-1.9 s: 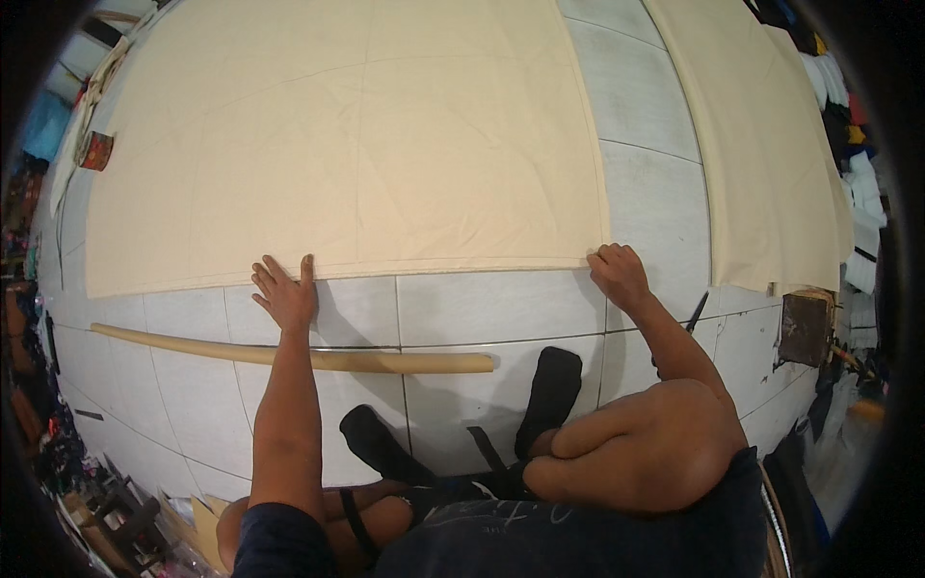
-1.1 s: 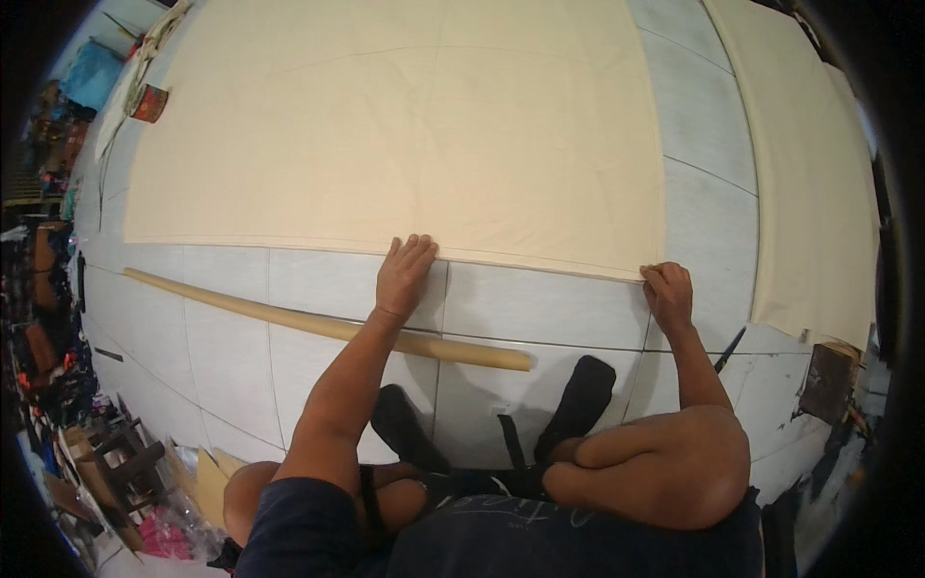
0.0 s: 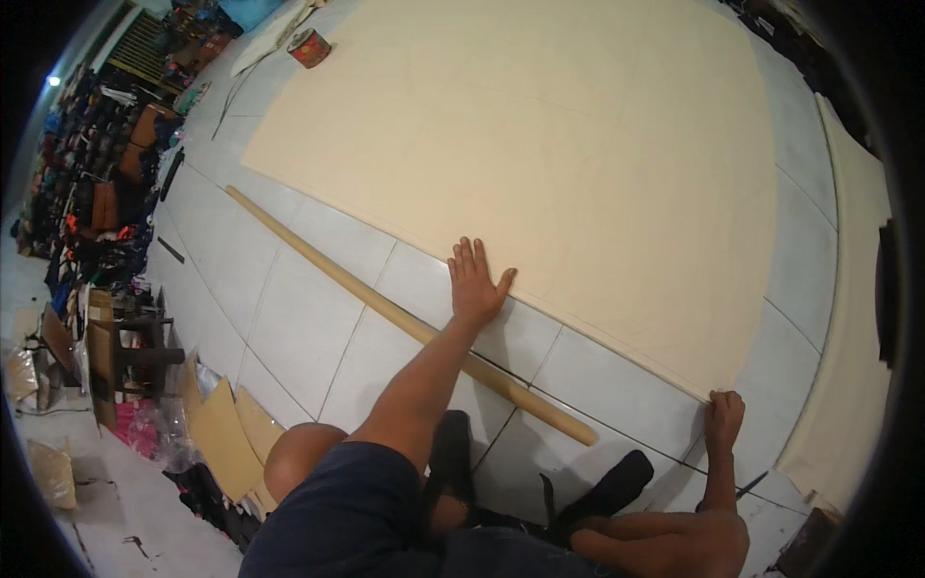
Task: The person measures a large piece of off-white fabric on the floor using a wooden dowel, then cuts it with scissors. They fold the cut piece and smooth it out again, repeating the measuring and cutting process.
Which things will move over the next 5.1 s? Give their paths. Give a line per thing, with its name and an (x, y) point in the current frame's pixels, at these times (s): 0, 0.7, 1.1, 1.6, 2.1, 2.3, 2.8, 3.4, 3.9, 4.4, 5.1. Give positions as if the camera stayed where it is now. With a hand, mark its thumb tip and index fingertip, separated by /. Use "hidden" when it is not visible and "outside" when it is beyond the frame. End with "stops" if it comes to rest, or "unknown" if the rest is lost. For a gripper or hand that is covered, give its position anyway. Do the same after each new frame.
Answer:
long wooden dowel: (397, 315) (404, 324) (475, 282) (642, 156) (517, 276) (524, 294) (468, 226) (511, 177) (491, 322) (612, 187) (766, 253)
large off-white fabric sheet: (542, 152) (556, 127) stops
left hand: (513, 272)/(476, 242) (380, 288)/(348, 305) (435, 235)/(423, 248) (538, 265)/(522, 250) (431, 322)/(421, 319) (444, 323)/(424, 319) (453, 329)/(430, 322) (454, 324)/(431, 318) (417, 326)/(410, 323) (523, 256)/(481, 236) (557, 291)/(521, 260)
right hand: (714, 408)/(716, 396) (718, 416)/(728, 402) (606, 386)/(628, 340) (677, 231)/(685, 207) (623, 337)/(618, 303) (621, 349)/(615, 312) (493, 250)/(487, 217) (550, 229)/(543, 194) (577, 359)/(562, 327) (650, 245)/(654, 215) (757, 283)/(776, 268)

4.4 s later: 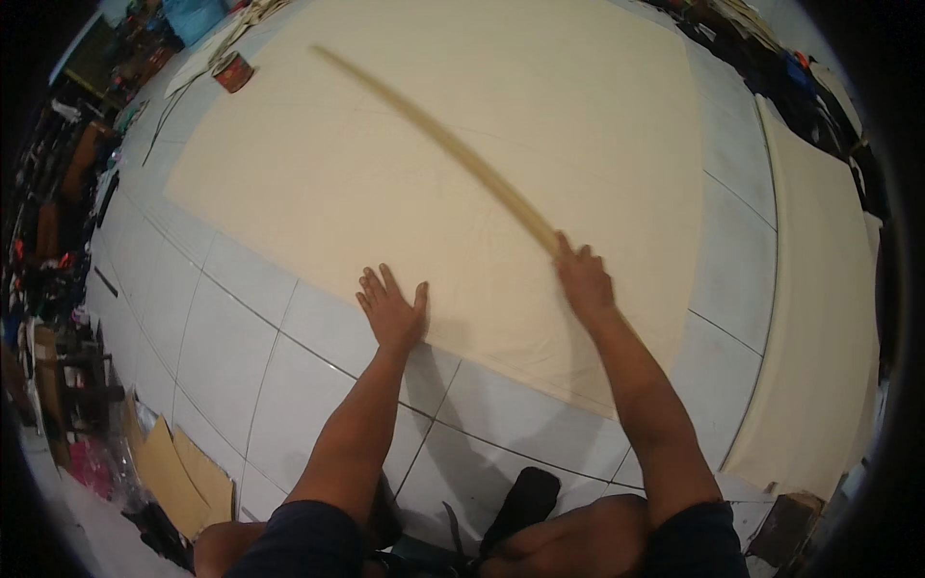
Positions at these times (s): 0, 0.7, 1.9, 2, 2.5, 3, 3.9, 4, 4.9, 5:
long wooden dowel: (520, 208) (715, 274) (534, 114) (610, 137) (735, 275) (625, 210) (510, 433) (510, 437) (704, 335) (714, 359)
left hand: (421, 287)/(379, 268) (457, 321)/(418, 292) (436, 208)/(402, 187) (437, 207)/(403, 186) (440, 202)/(408, 183) (356, 275)/(349, 264) (220, 299)/(225, 299) (214, 290)/(218, 289) (495, 372)/(510, 339) (494, 373)/(512, 343)
right hand: (557, 268)/(561, 236) (680, 298)/(702, 281) (540, 191)/(548, 168) (612, 205)/(624, 184) (732, 298)/(746, 295) (618, 234)/(627, 212) (552, 453)/(555, 426) (546, 457)/(550, 431) (693, 344)/(706, 328) (701, 375)/(717, 362)

